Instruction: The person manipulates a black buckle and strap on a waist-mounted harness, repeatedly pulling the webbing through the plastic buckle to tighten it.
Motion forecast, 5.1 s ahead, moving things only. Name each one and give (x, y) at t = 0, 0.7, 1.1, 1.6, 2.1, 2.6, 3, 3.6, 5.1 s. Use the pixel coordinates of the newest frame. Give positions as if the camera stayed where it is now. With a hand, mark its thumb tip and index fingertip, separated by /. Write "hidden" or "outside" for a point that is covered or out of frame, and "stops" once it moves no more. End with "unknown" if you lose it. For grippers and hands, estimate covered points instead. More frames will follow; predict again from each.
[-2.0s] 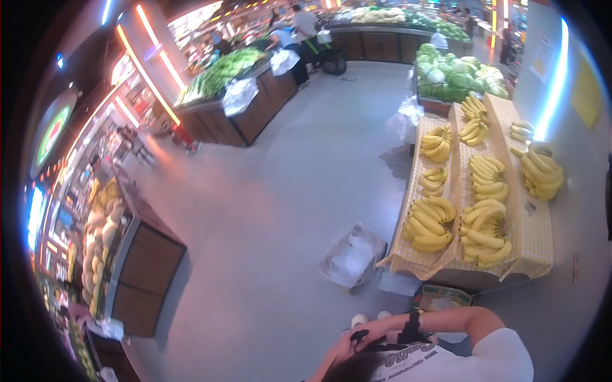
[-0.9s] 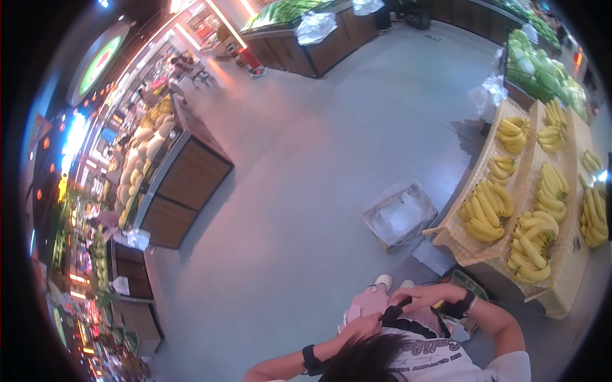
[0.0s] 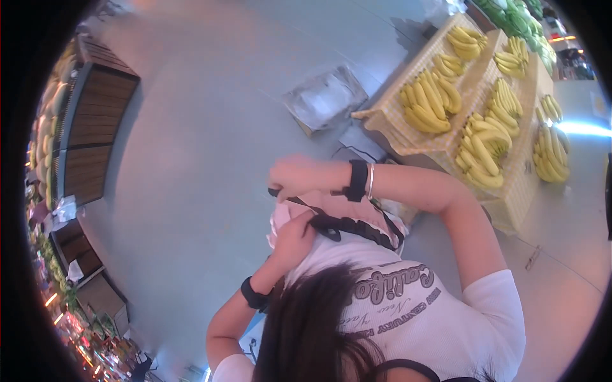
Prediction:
black webbing strap: (311, 212) (303, 196) (314, 193) (314, 200) (317, 189) (329, 196) (330, 197) (331, 196) (342, 230)
left hand: (312, 224)/(317, 216) (319, 220)/(323, 212) (318, 215)/(318, 213) (295, 192)/(301, 187) (304, 191)/(302, 187) (317, 215)/(330, 210) (323, 213)/(323, 199) (332, 204)/(330, 192) (338, 226)/(340, 224)
right hand: (282, 199)/(284, 188) (317, 191)/(321, 185) (326, 194)/(329, 193) (328, 194)/(321, 184) (322, 174)/(319, 168) (332, 184)/(334, 185) (332, 185)/(331, 183) (346, 198)/(346, 194) (358, 240)/(367, 240)

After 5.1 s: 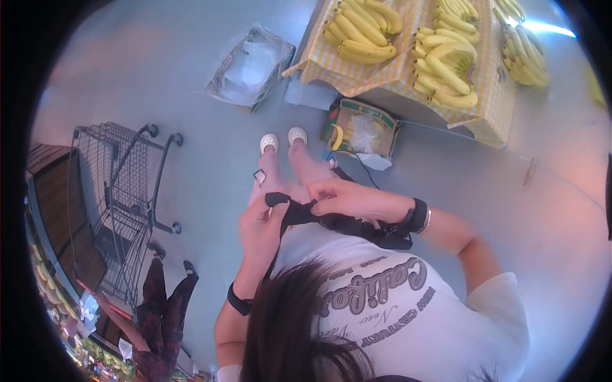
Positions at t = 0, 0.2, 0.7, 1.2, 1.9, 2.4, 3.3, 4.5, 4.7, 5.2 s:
black webbing strap: (291, 208) (282, 224) (288, 255) (301, 274) (290, 278) (294, 276) (320, 260) (340, 255) (331, 244) (326, 267)
left hand: (284, 204)/(286, 201) (277, 211)/(280, 209) (292, 249)/(290, 249) (310, 277)/(308, 274) (296, 278)/(286, 277) (297, 276)/(291, 270) (327, 264)/(320, 262) (340, 263)/(341, 258) (327, 257)/(325, 247) (319, 271)/(319, 266)
right hand: (313, 214)/(324, 209) (301, 228)/(310, 226) (301, 262)/(304, 260) (303, 280)/(293, 273) (302, 276)/(293, 272) (308, 276)/(298, 273) (333, 258)/(331, 253) (340, 240)/(338, 244) (336, 227)/(336, 230) (313, 236)/(311, 240)

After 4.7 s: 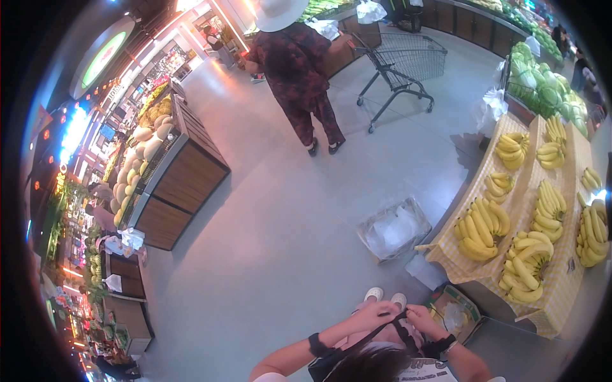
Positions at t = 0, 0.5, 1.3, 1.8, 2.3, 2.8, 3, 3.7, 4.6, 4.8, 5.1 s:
black webbing strap: (399, 318) (385, 326) (371, 343) (367, 344) (348, 345) (364, 329) (368, 334) (387, 328) (363, 324) stops
left hand: (394, 317)/(398, 310) (386, 315)/(389, 312) (369, 336)/(373, 316) (363, 331)/(364, 317) (342, 320)/(347, 326) (381, 308)/(386, 305) (399, 309)/(406, 302) (383, 328)/(384, 325) (360, 323)/(359, 322) (361, 314)/(359, 315) (360, 314)/(360, 314)
right hand: (409, 313)/(406, 317) (393, 299)/(389, 302) (374, 312)/(373, 314) (371, 311)/(376, 317) (373, 322)/(363, 325) (366, 329)/(363, 330) (367, 330)/(368, 328) (390, 321)/(390, 322) (366, 330)/(369, 329) (360, 332)/(364, 332) (356, 337)/(361, 335)

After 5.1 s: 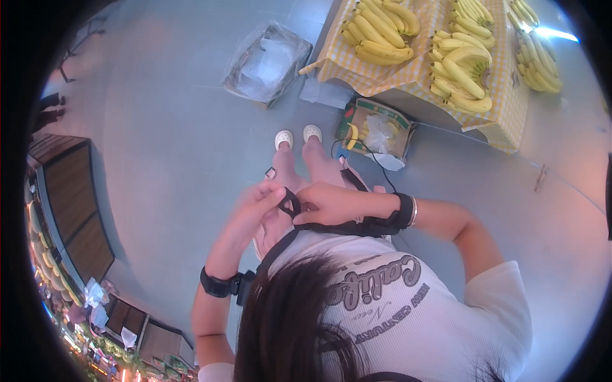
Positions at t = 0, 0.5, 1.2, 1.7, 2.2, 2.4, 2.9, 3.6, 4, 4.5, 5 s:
black webbing strap: (290, 204) (288, 211) (283, 217) (287, 223) (300, 219) (301, 219) (300, 214) (298, 210) (305, 210) (298, 219) (294, 211)
left hand: (281, 192)/(281, 191) (282, 208)/(279, 212) (250, 207)/(254, 213) (284, 231)/(277, 216) (299, 229)/(298, 216) (298, 226)/(295, 218) (298, 222)/(294, 219) (303, 215)/(304, 209) (309, 212)/(308, 208) (303, 222)/(301, 215) (303, 219)/(300, 211)
right hand: (297, 222)/(302, 213) (297, 233)/(304, 223) (305, 174)/(309, 181) (294, 161)/(297, 171) (298, 165)/(305, 173) (308, 171)/(307, 173) (309, 200)/(306, 190) (317, 215)/(311, 210) (318, 221)/(319, 211) (316, 213)/(318, 208) (272, 176)/(277, 178)

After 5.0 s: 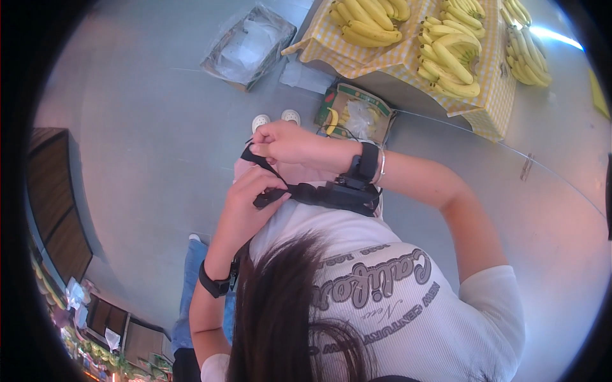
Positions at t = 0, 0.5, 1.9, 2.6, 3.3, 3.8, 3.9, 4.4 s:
black webbing strap: (274, 189) (275, 203) (270, 187) (259, 165) (264, 161) (261, 160) (268, 163) (271, 176)
left hand: (285, 198)/(282, 188) (285, 207)/(283, 198) (274, 185)/(270, 181) (274, 176)/(266, 161) (264, 167)/(262, 162) (261, 156)/(259, 156) (267, 158)/(264, 158) (262, 179)/(270, 168)
right hand: (251, 151)/(256, 154) (278, 180)/(273, 177) (297, 187)/(281, 177) (283, 174)/(273, 157) (284, 196)/(280, 189) (281, 186)/(273, 177) (281, 188)/(275, 183) (286, 183)/(276, 169)

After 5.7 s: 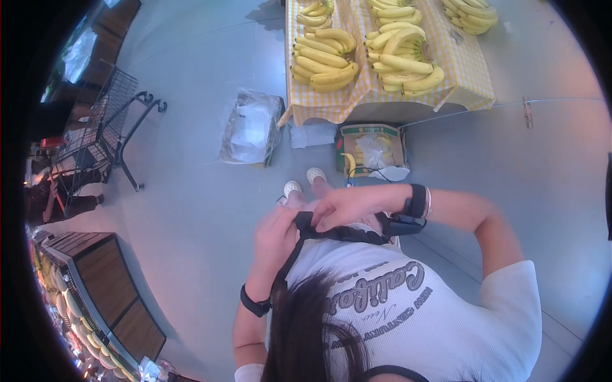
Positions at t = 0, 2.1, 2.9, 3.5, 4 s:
black webbing strap: (305, 223) (317, 249) (323, 241) (328, 259) (332, 264)
left hand: (294, 224)/(301, 214) (306, 262)/(303, 251) (325, 247)/(322, 230) (319, 262)/(322, 263) (320, 270)/(336, 267)
right hand: (320, 232)/(314, 231) (307, 260)/(304, 241) (332, 234)/(331, 233) (340, 246)/(333, 245) (341, 254)/(336, 251)

